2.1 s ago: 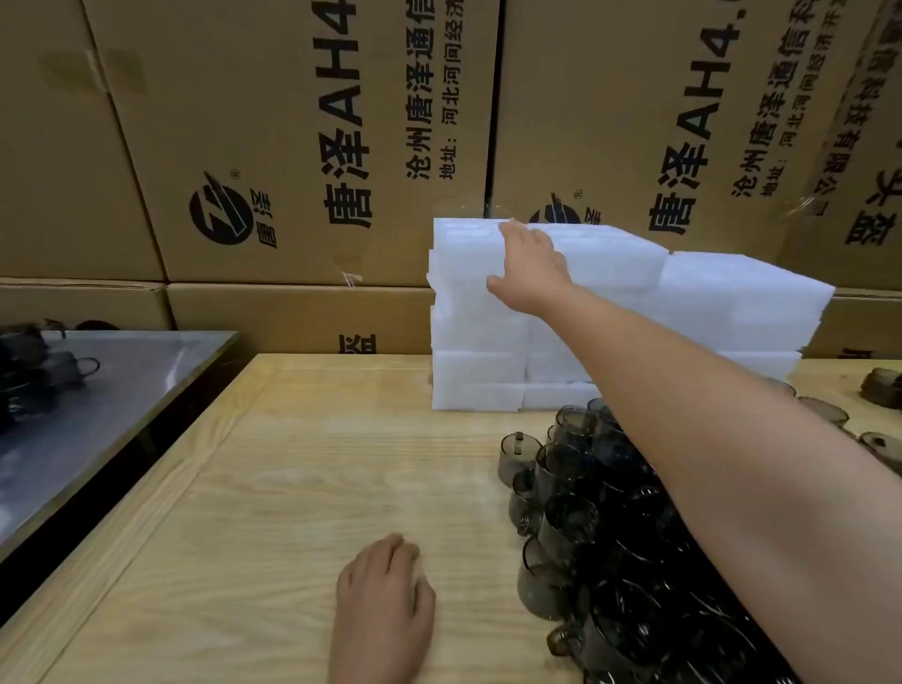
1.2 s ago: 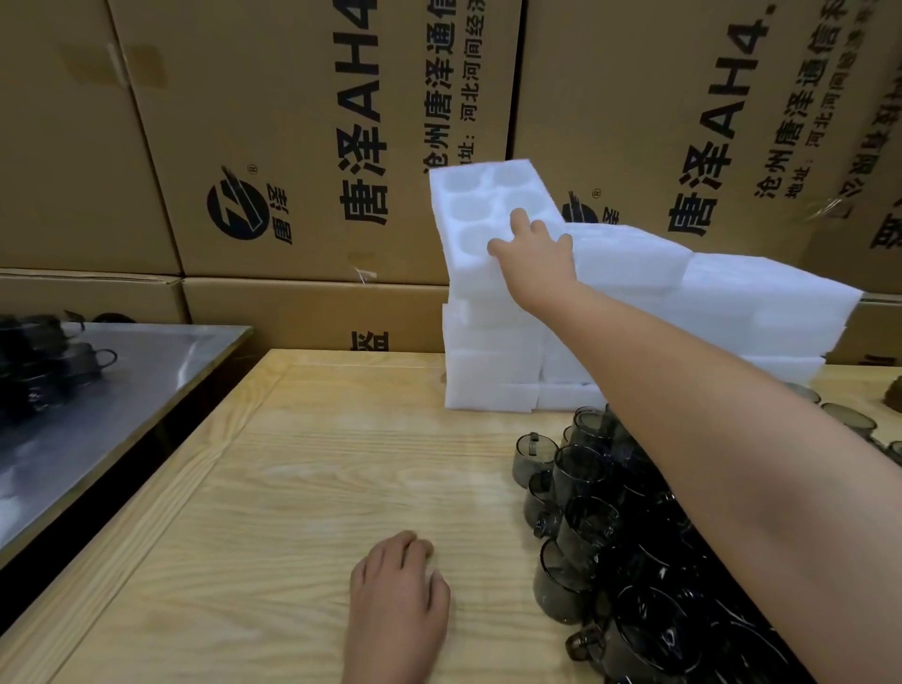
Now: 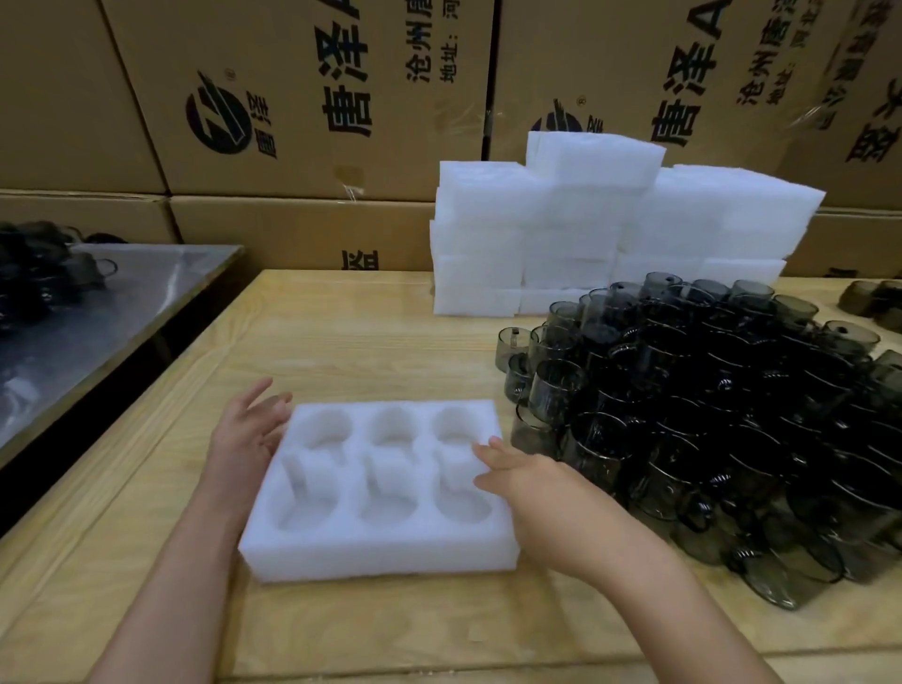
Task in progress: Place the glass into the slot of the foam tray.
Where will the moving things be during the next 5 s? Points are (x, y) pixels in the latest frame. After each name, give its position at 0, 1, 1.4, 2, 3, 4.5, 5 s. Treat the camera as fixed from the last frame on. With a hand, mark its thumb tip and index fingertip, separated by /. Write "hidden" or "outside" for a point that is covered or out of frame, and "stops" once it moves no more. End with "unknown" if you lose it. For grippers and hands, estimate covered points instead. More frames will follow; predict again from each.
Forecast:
white foam tray: (383, 482) (412, 488) (416, 491) (416, 491) (416, 491) (416, 491) (407, 490)
smoky glass mug: hidden (517, 416) (455, 392) (466, 382) (476, 400) hidden (470, 428)
left hand: (285, 407)/(280, 379) (322, 434)/(334, 393) (345, 411)/(344, 355) (477, 424)/(466, 355) (468, 409)/(482, 367) (460, 430)/(475, 394) (332, 399)/(340, 373)
right hand: (525, 488)/(469, 466) (523, 445)/(535, 419) (453, 408)/(462, 417) (494, 395)/(496, 342) (487, 400)/(497, 379) (444, 438)/(463, 395) (438, 447)/(462, 393)

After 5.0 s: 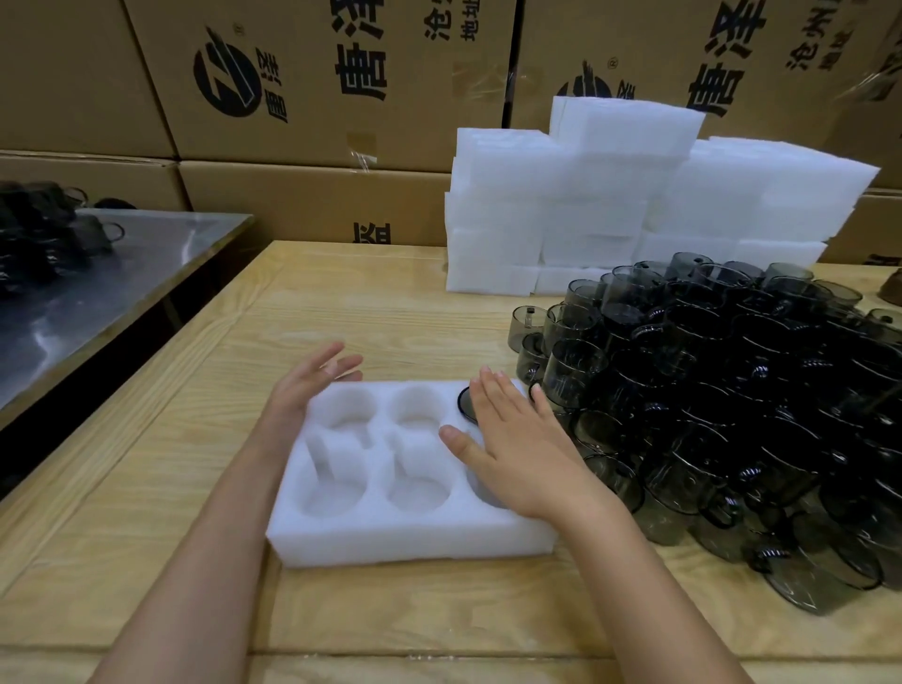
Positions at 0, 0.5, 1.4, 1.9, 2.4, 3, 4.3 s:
smoky glass mug: hidden hidden (387, 363) (364, 371) (425, 391) (409, 403) (414, 407)
left hand: (337, 372)/(346, 346) (343, 409)/(358, 355) (345, 372)/(363, 359) (348, 384)/(368, 373) (350, 387)/(371, 370) (353, 397)/(369, 372) (346, 399)/(362, 369)
right hand: (445, 426)/(473, 371) (638, 329)/(693, 319) (396, 360)/(395, 361) (339, 364)/(360, 311) (412, 398)/(404, 353) (355, 384)/(373, 336) (535, 336)/(555, 348)

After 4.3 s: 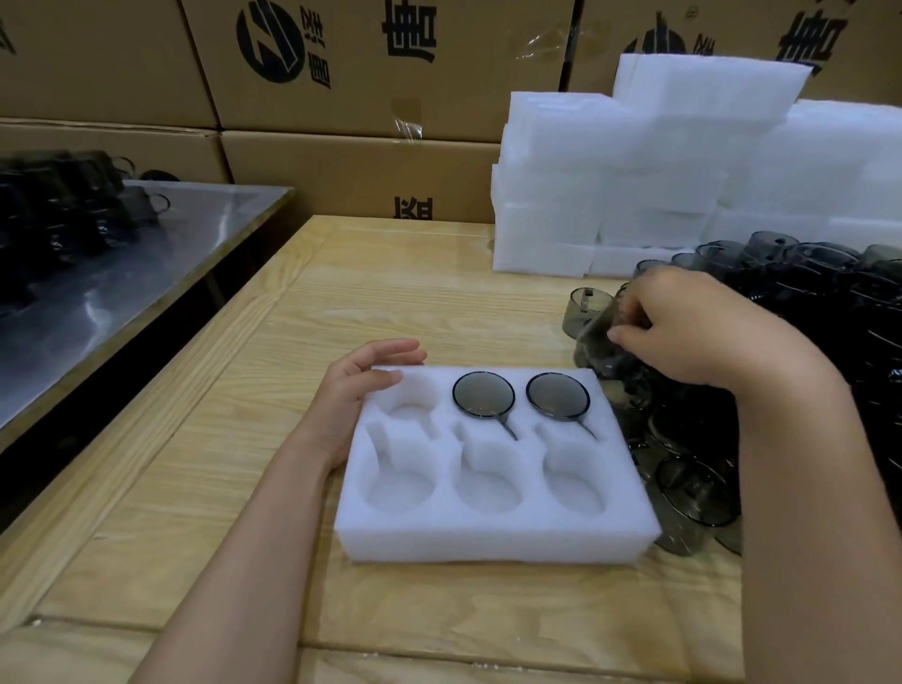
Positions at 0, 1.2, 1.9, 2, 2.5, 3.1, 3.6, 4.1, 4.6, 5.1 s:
white foam tray: (490, 460) (484, 466) (487, 465) (488, 465) (489, 465) (495, 468) (494, 470) (496, 469) (457, 449) (446, 445)
smoky glass mug: (613, 338) (414, 359) (407, 380) (407, 383) (405, 393) (407, 393) (398, 387) (388, 380) stops
smoky glass mug: hidden hidden hidden hidden hidden hidden hidden hidden (607, 409) (599, 379)
left hand: (399, 382)/(416, 351) (400, 347)/(426, 351) (401, 347)/(425, 360) (404, 353)/(424, 361) (397, 366)/(412, 370) (392, 381)/(415, 359) (386, 353)/(404, 331) (409, 390)/(411, 322) (352, 386)/(370, 324) (362, 368)/(363, 325)
right hand: (611, 322)/(633, 336) (404, 360)/(420, 302) (389, 390)/(411, 367) (386, 394)/(411, 373) (388, 398)/(406, 375) (391, 406)/(406, 378) (324, 386)/(363, 316) (408, 343)/(415, 304) (595, 393)/(607, 379) (602, 380)/(603, 377)

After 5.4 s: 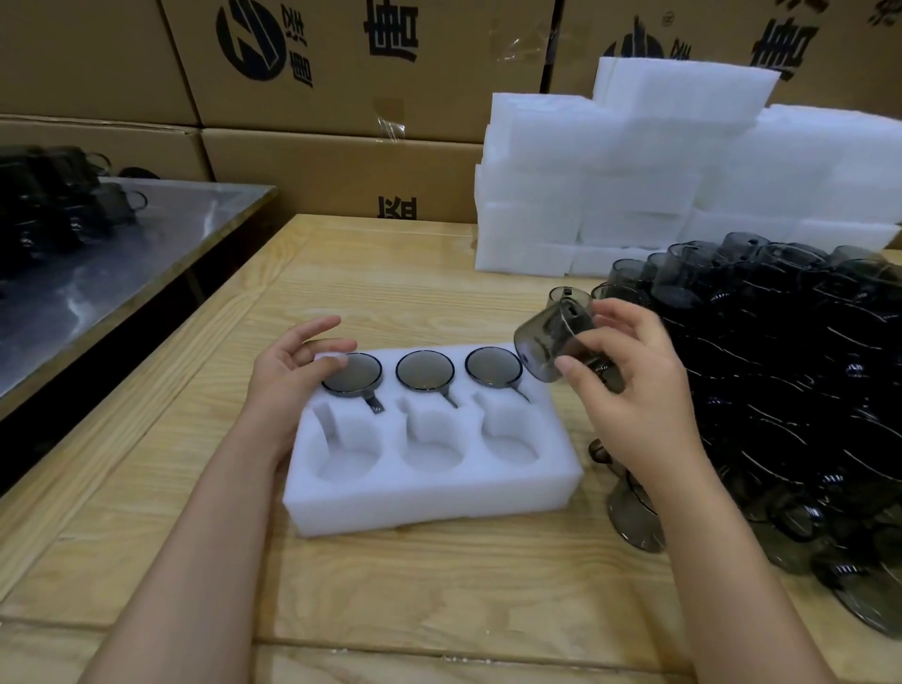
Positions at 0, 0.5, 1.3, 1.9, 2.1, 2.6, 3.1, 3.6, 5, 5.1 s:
smoky glass mug: (555, 338) (520, 350) (526, 413) (509, 419) (509, 420) (518, 423) (517, 447) (529, 433) stops
left hand: (342, 361)/(340, 321) (450, 364)/(445, 288) (363, 381)/(361, 332) (345, 388)/(367, 330) (344, 387)/(368, 330) (447, 326)/(460, 290) (479, 383)/(473, 333) (483, 377)/(485, 345) (533, 400)/(507, 333) (526, 392)/(494, 329)
right hand: (559, 360)/(558, 356) (536, 380)/(532, 380) (496, 429)/(488, 354) (484, 433)/(478, 351) (487, 447)/(483, 362) (504, 331)/(494, 325) (489, 366)/(488, 331) (505, 362)/(509, 351) (535, 384)/(532, 374) (520, 381)/(524, 352)

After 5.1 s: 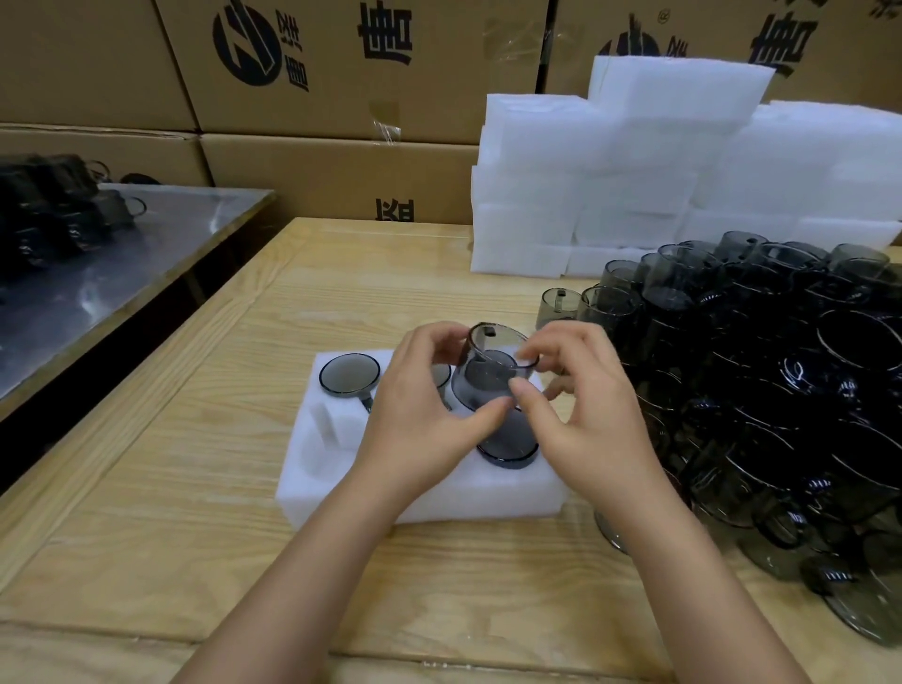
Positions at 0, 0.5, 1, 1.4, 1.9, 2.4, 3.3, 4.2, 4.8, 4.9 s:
white foam tray: (420, 440) (420, 440) (427, 434) (429, 434) (429, 434) (429, 434) (429, 434) (447, 441) stops
smoky glass mug: (492, 367) (467, 389) (421, 422) (418, 427) hidden hidden (411, 457) stops
smoky glass mug: (617, 525) (617, 525) (617, 525) (617, 525) (617, 525) (617, 525) (614, 511) (414, 378) (356, 389) (360, 391)
left hand: (510, 396)/(476, 333) (392, 370)/(391, 322) (367, 362)/(339, 338) (420, 406)/(438, 383) (426, 366)/(459, 345) (440, 395)/(471, 364) (285, 350)/(292, 334) (361, 361)/(381, 344) (339, 375)/(359, 354) (343, 396)/(356, 364)
right hand: (503, 386)/(507, 356) (460, 405)/(480, 332) (401, 444)/(422, 358) (405, 451)/(400, 379) (378, 399)/(369, 347) (374, 428)/(372, 355) (600, 540)/(630, 537) (414, 400)/(426, 396) (341, 421)/(355, 356) (342, 427)/(370, 348)

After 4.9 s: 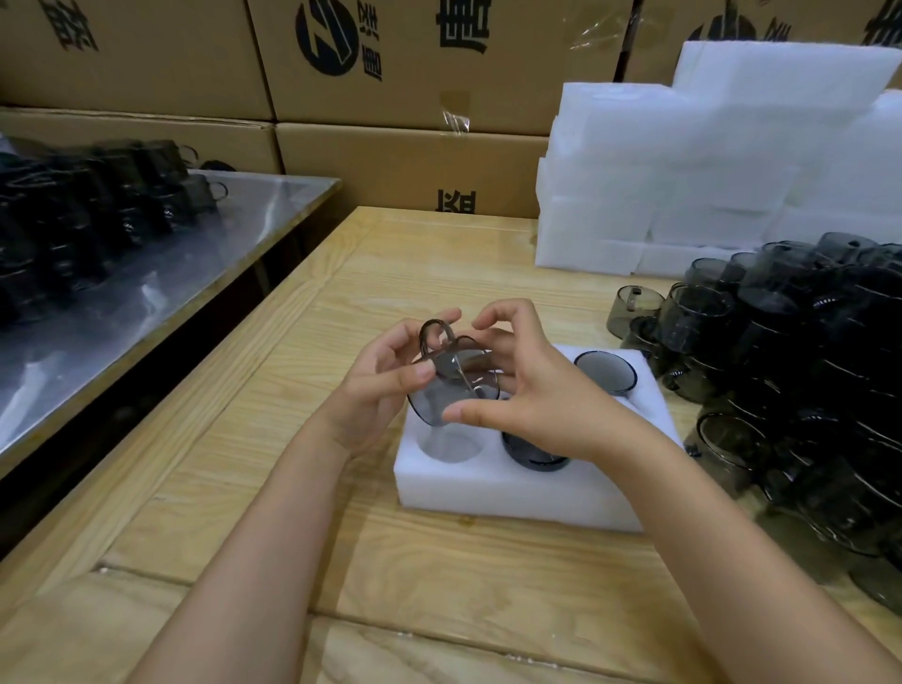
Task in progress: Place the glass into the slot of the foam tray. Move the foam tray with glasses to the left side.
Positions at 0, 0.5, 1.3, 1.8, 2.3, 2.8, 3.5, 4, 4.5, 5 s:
white foam tray: (538, 437) (538, 437) (538, 437) (538, 437) (544, 429) (466, 339) (400, 240) (389, 219) (380, 203) (380, 203)
smoky glass mug: (605, 374) (605, 374) (605, 374) (605, 374) (627, 366) (533, 294) (452, 208) (441, 198) (433, 190) (426, 183)
smoky glass mug: (535, 361) (535, 361) (535, 361) (535, 361) (551, 364) (473, 293) (414, 206) (402, 192) (393, 182) (393, 182)
smoky glass mug: (463, 359) (463, 359) (463, 359) (463, 359) (483, 356) (418, 290) (379, 200) (369, 187) (363, 178) (363, 178)
smoky glass mug: (626, 437) (626, 437) (626, 437) (626, 437) (571, 378) (535, 341) (443, 234) (431, 220) (422, 208) (414, 199)
smoky glass mug: (536, 448) hidden hidden hidden (549, 437) (472, 341) (403, 227) (388, 209) (378, 197) (378, 197)
smoky glass mug: (454, 378) (452, 412) (458, 447) (456, 433) (453, 417) (397, 339) (354, 233) (349, 210) (346, 193) (346, 193)
left hand: (444, 380)/(442, 351) (444, 378)/(467, 356) (458, 336)/(459, 322) (477, 362)/(454, 322) (578, 507)/(545, 379) (482, 386)/(457, 311) (388, 273)/(419, 234) unknown
right hand: (435, 412)/(464, 336) (420, 435)/(425, 385) (453, 381)/(460, 311) (452, 398)/(458, 333) (560, 395)/(557, 363) (527, 429)/(524, 381) (522, 427)/(508, 432) unknown

